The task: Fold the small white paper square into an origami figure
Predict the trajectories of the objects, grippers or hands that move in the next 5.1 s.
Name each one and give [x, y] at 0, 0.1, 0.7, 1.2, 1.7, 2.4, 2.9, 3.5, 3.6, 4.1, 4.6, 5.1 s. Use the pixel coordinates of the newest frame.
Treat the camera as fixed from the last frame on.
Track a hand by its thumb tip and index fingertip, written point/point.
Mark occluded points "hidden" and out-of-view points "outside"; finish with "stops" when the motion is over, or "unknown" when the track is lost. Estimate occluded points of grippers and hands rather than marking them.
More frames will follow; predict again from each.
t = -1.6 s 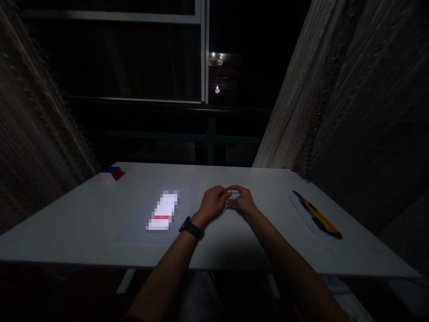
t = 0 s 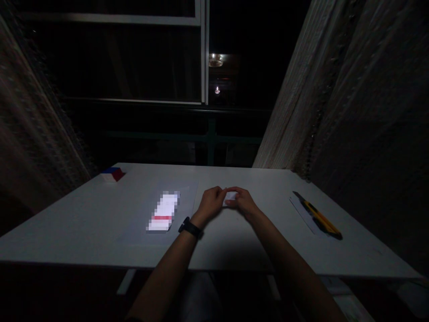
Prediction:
left hand: [227, 191]/[225, 198] [227, 192]/[225, 198] [227, 191]/[225, 198] [228, 191]/[226, 198] [230, 193]/[227, 199] [224, 188]/[222, 192] [226, 190]/[223, 193] [226, 189]/[225, 185] [225, 189]/[225, 185] [225, 189]/[225, 188] [224, 189]/[226, 188] [227, 192]/[228, 191]
right hand: [225, 201]/[226, 192] [225, 202]/[226, 192] [225, 202]/[226, 192] [225, 202]/[226, 191] [225, 202]/[226, 191] [228, 196]/[229, 190] [228, 192]/[229, 191] [232, 189]/[233, 182] [232, 191]/[234, 178] [229, 190]/[230, 187] [228, 192]/[228, 188] [229, 191]/[230, 191]

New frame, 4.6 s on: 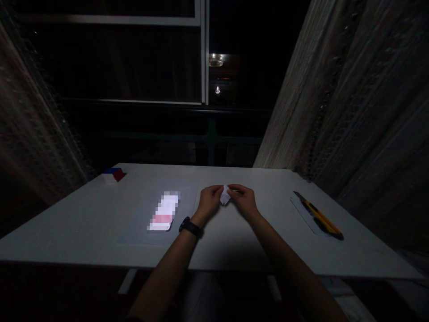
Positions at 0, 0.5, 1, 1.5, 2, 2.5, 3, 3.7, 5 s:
left hand: [224, 189]/[226, 188] [227, 192]/[228, 191] [229, 192]/[228, 192] [232, 198]/[229, 192] [231, 200]/[227, 191] [232, 200]/[229, 195] [228, 194]/[227, 197] [223, 187]/[222, 191] [230, 191]/[226, 192]

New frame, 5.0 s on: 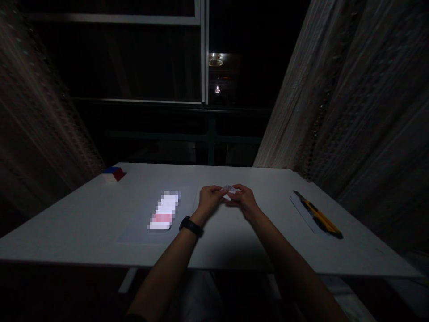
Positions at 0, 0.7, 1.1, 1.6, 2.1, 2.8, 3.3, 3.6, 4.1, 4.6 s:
left hand: [229, 190]/[226, 191] [227, 196]/[226, 190] [226, 192]/[228, 190] [226, 192]/[224, 191] [228, 190]/[227, 189] [228, 188]/[227, 191] [227, 190]/[224, 190] [228, 192]/[224, 190] [219, 181]/[223, 186] [224, 187]/[223, 190]

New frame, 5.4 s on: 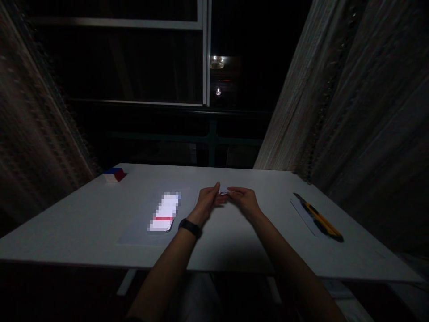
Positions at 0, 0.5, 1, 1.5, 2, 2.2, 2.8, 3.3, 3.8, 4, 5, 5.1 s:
left hand: [221, 184]/[221, 193] [222, 186]/[222, 190] [221, 188]/[221, 196] [225, 189]/[224, 190] [226, 189]/[223, 187] [225, 187]/[222, 186] [223, 187]/[223, 186] [227, 191]/[223, 187] stops

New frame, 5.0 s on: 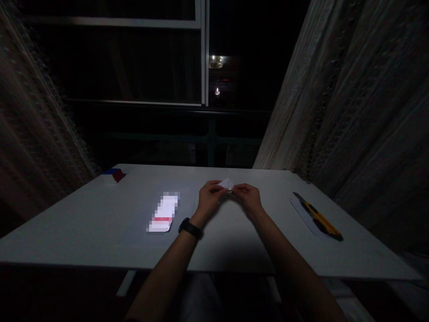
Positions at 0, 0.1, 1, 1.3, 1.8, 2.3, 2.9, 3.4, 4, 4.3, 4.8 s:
left hand: [226, 190]/[226, 190] [227, 190]/[226, 190] [227, 190]/[223, 190] [229, 192]/[224, 186] [228, 193]/[223, 186] [227, 192]/[222, 186] [227, 193]/[224, 189] [224, 189]/[220, 189] [226, 190]/[222, 190] [226, 191]/[222, 188] [228, 193]/[219, 183]

